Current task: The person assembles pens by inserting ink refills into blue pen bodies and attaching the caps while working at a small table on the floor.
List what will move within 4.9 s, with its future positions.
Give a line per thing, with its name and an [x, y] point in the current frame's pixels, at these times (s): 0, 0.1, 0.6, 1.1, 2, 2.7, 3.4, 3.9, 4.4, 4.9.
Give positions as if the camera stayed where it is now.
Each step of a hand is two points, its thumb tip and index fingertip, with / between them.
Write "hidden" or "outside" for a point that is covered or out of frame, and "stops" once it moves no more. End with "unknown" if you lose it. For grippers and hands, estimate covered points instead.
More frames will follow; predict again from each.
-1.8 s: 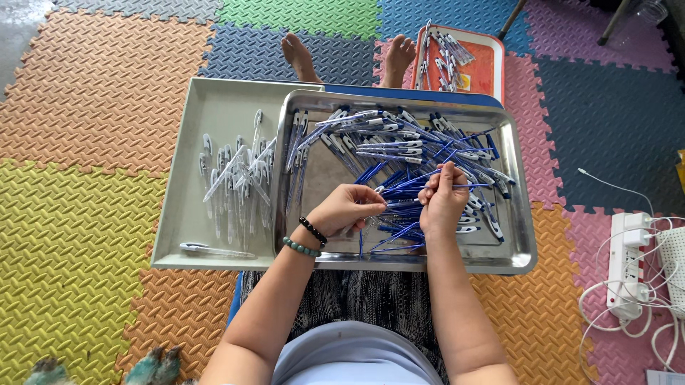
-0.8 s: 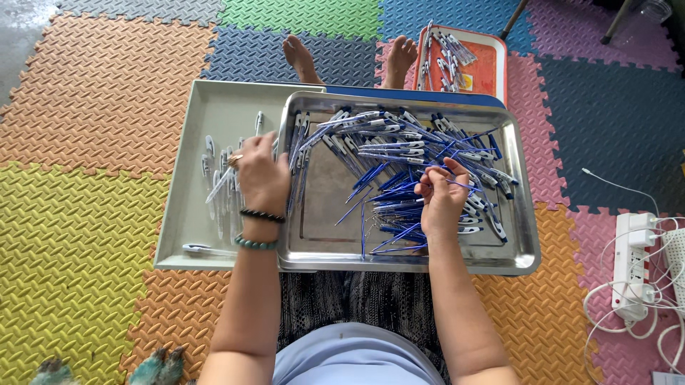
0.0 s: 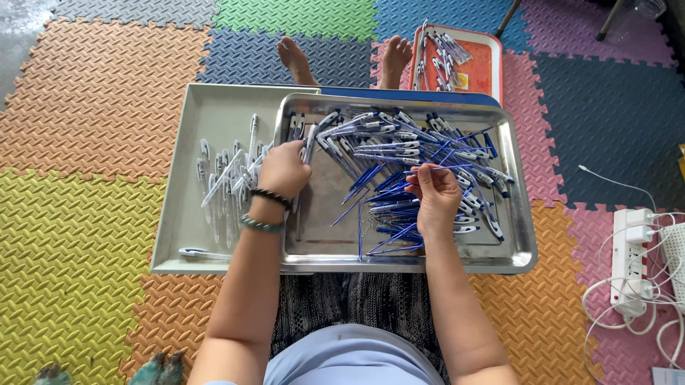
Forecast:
thin blue ink refill: [441, 168] [442, 170] [419, 178] [413, 185] [414, 187] [430, 184] [431, 184] [453, 183] [427, 182] [439, 182]
clear pen barrel with white clip: [309, 147] [316, 151] [376, 186] [375, 192] [375, 192] [382, 197] [387, 203] [381, 221] [370, 208] [365, 204]
blue refill with plunger: hidden hidden hidden hidden hidden hidden [397, 182] [416, 183] [395, 173] [397, 174]
left hand: [300, 166]/[305, 157] [321, 180]/[314, 152] [381, 196]/[378, 172] [383, 201]/[376, 177] [380, 203]/[373, 180] [388, 211]/[386, 188] [388, 221]/[392, 200] [383, 233]/[393, 198] [372, 207]/[380, 171] [368, 202]/[376, 176]
right hand: [423, 167]/[425, 167] [425, 166]/[424, 168] [388, 180]/[399, 177] [382, 183]/[392, 183] [381, 186]/[390, 185] [405, 180]/[408, 174] [404, 171]/[395, 174] [438, 164]/[427, 166] [404, 168]/[394, 179] [416, 165]/[410, 171]

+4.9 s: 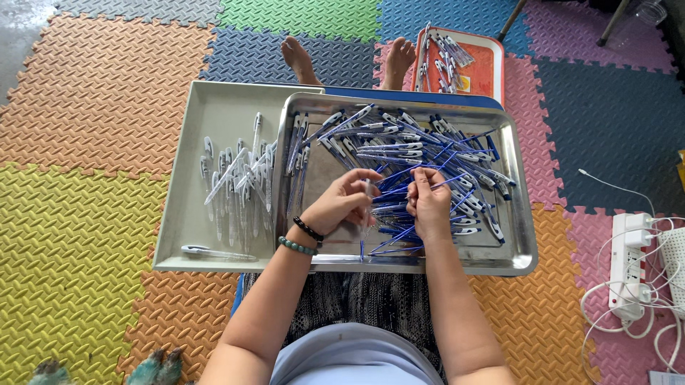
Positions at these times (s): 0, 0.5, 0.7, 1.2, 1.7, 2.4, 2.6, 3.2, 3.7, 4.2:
thin blue ink refill: [441, 183] [446, 185] [443, 184] [449, 185] [452, 183] [434, 174] [432, 174] [424, 177] [422, 186] [419, 190]
clear pen barrel with white clip: [368, 203] [364, 168] [365, 168] [336, 177] [242, 162] [240, 178] stops
clear pen barrel with white clip: [303, 173] [303, 173] [303, 173] [303, 173] [303, 173] [308, 162] [348, 166] [378, 191] stops
left hand: [370, 202]/[379, 176] [375, 187]/[374, 185] [381, 184]/[380, 182] [357, 189]/[356, 156] [254, 176]/[246, 151] [308, 173]/[303, 171] [348, 176]/[344, 148] [381, 190]/[386, 173] stops
right hand: [419, 166]/[412, 172] [429, 165]/[422, 171] [422, 165]/[418, 175] [431, 164]/[431, 173] [430, 165]/[438, 167] [413, 173]/[418, 169] [415, 171]/[414, 173] [391, 180]/[399, 177] [392, 179]/[398, 179] [387, 184]/[397, 185]

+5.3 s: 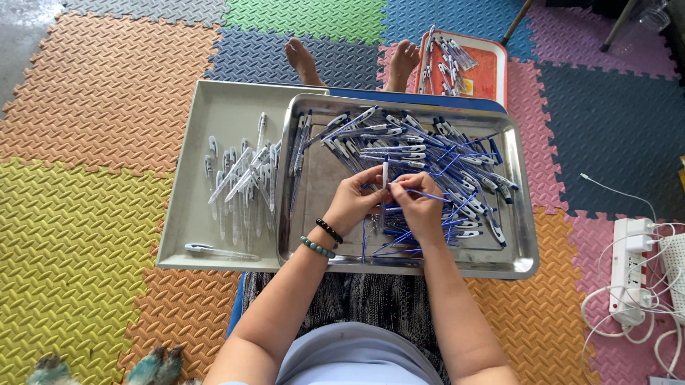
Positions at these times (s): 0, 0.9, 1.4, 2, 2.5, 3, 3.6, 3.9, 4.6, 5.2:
thin blue ink refill: [424, 194] [443, 189] [464, 191] [458, 190] [467, 191] [470, 193] [452, 186] [456, 173] [457, 170] [438, 177]
clear pen barrel with white clip: [384, 190] [394, 202] [384, 220] [381, 217] [381, 222] [368, 212] [296, 163] [255, 163] hidden hidden
clear pen barrel with white clip: [303, 141] [303, 141] [303, 141] [303, 141] [303, 141] [303, 141] [303, 141] [303, 141] [305, 130] [372, 168]
blue refill with plunger: hidden [408, 181] [425, 183] [413, 181] [422, 186] [421, 184] hidden hidden hidden hidden
left hand: [389, 191]/[386, 165] [396, 211]/[402, 187] [384, 221]/[405, 190] [380, 218]/[398, 184] [382, 222]/[402, 196] [377, 200]/[381, 188] [302, 159]/[296, 147] [257, 165]/[253, 148] [303, 144]/[301, 139] [371, 185]/[376, 158]
right hand: [392, 182]/[400, 185] [419, 169]/[407, 171] [456, 166]/[444, 165] [430, 163]/[432, 166] [449, 163]/[439, 172] [450, 163]/[445, 171] [432, 169]/[452, 158] [433, 167]/[447, 158] [434, 166]/[442, 161] [413, 173]/[417, 170]

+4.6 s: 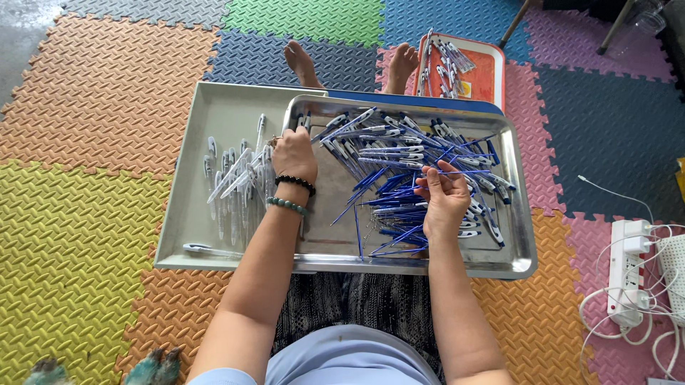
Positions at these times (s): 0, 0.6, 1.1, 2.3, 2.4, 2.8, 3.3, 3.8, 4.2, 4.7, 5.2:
thin blue ink refill: [455, 172] [437, 179] [422, 195] [417, 202] [416, 200] [421, 180] [415, 184] [432, 179] stops
clear pen barrel with white clip: [304, 133] [371, 170] [382, 191] [384, 193] [383, 192] [385, 192] [383, 192] [382, 193] [389, 206] stops
left hand: [302, 147]/[300, 142] [370, 188]/[375, 161] [385, 194]/[386, 171] [384, 197]/[383, 174] [384, 197]/[384, 174] [387, 199]/[388, 175] [387, 198]/[386, 174] [386, 199]/[388, 177] [391, 216]/[398, 200] stops
right hand: [432, 169]/[440, 163] [411, 175]/[416, 172] [389, 186]/[399, 187] [384, 188]/[395, 191] [384, 188]/[395, 190] [390, 183]/[394, 182] [390, 184]/[397, 182] [402, 179]/[410, 175] [408, 176]/[404, 181] stops

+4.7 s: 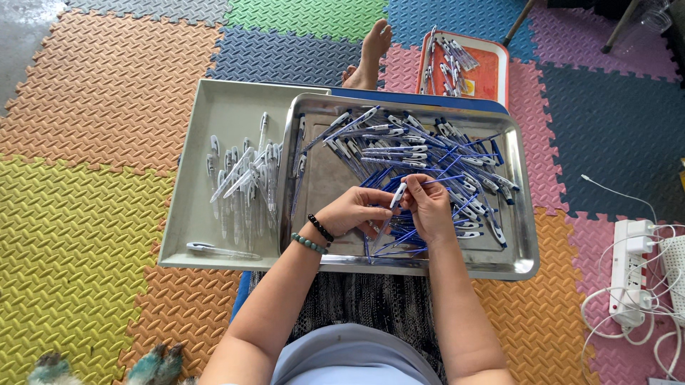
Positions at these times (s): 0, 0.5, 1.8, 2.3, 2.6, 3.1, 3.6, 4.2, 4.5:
thin blue ink refill: [436, 181] [436, 180] [432, 183] [451, 179] [461, 181] [483, 191] [467, 185] [445, 186] [444, 185]
clear pen barrel with white clip: [393, 205] [392, 206] [390, 205] [388, 221] [381, 223] [377, 228] [367, 197] [370, 188] [370, 188]
blue refill with plunger: hidden hidden hidden [414, 188] [420, 187] [436, 188] [424, 183] hidden hidden
left hand: [392, 218]/[401, 200] [392, 219]/[401, 201] [389, 214]/[397, 197] [389, 228]/[398, 213] [378, 226]/[399, 196] [368, 239]/[396, 203] [376, 196]/[385, 186] [374, 197]/[372, 151] [374, 191]/[368, 145]
right hand: [410, 176]/[403, 180] [410, 178]/[403, 182] [405, 177]/[401, 182] [429, 167]/[424, 171] [444, 165]/[439, 171] [475, 167]/[466, 174] [450, 164]/[445, 172] [414, 172]/[415, 180] [413, 172]/[413, 178]

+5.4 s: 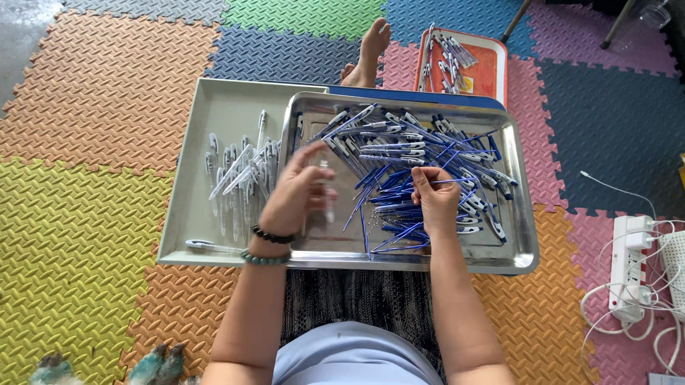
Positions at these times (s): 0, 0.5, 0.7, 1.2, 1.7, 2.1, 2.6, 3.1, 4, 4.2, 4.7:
thin blue ink refill: [444, 182] [451, 179] [452, 172] [461, 166] [463, 166] [461, 166] [459, 170] [453, 172] [420, 186] stops
clear pen barrel with white clip: [326, 189] [248, 159] hidden hidden hidden hidden hidden hidden hidden hidden hidden
clear pen barrel with white clip: [297, 176] [297, 176] [297, 176] [299, 167] [269, 157] [262, 151] [268, 146] [291, 134] [382, 186] stops
left hand: [326, 171]/[325, 147] [255, 170]/[244, 150] [294, 172]/[291, 162] [299, 179]/[302, 175] [280, 174]/[276, 168] [263, 160]/[263, 152] [273, 153]/[268, 141] [299, 136]/[299, 122] [387, 197]/[388, 168] stops
right hand: [415, 167]/[413, 173] [428, 173]/[441, 162] [434, 168]/[436, 163] [446, 165]/[435, 166] [446, 165]/[434, 167] [444, 165]/[432, 167] [435, 166]/[430, 165] [427, 167]/[426, 167] [389, 182]/[397, 180] stops

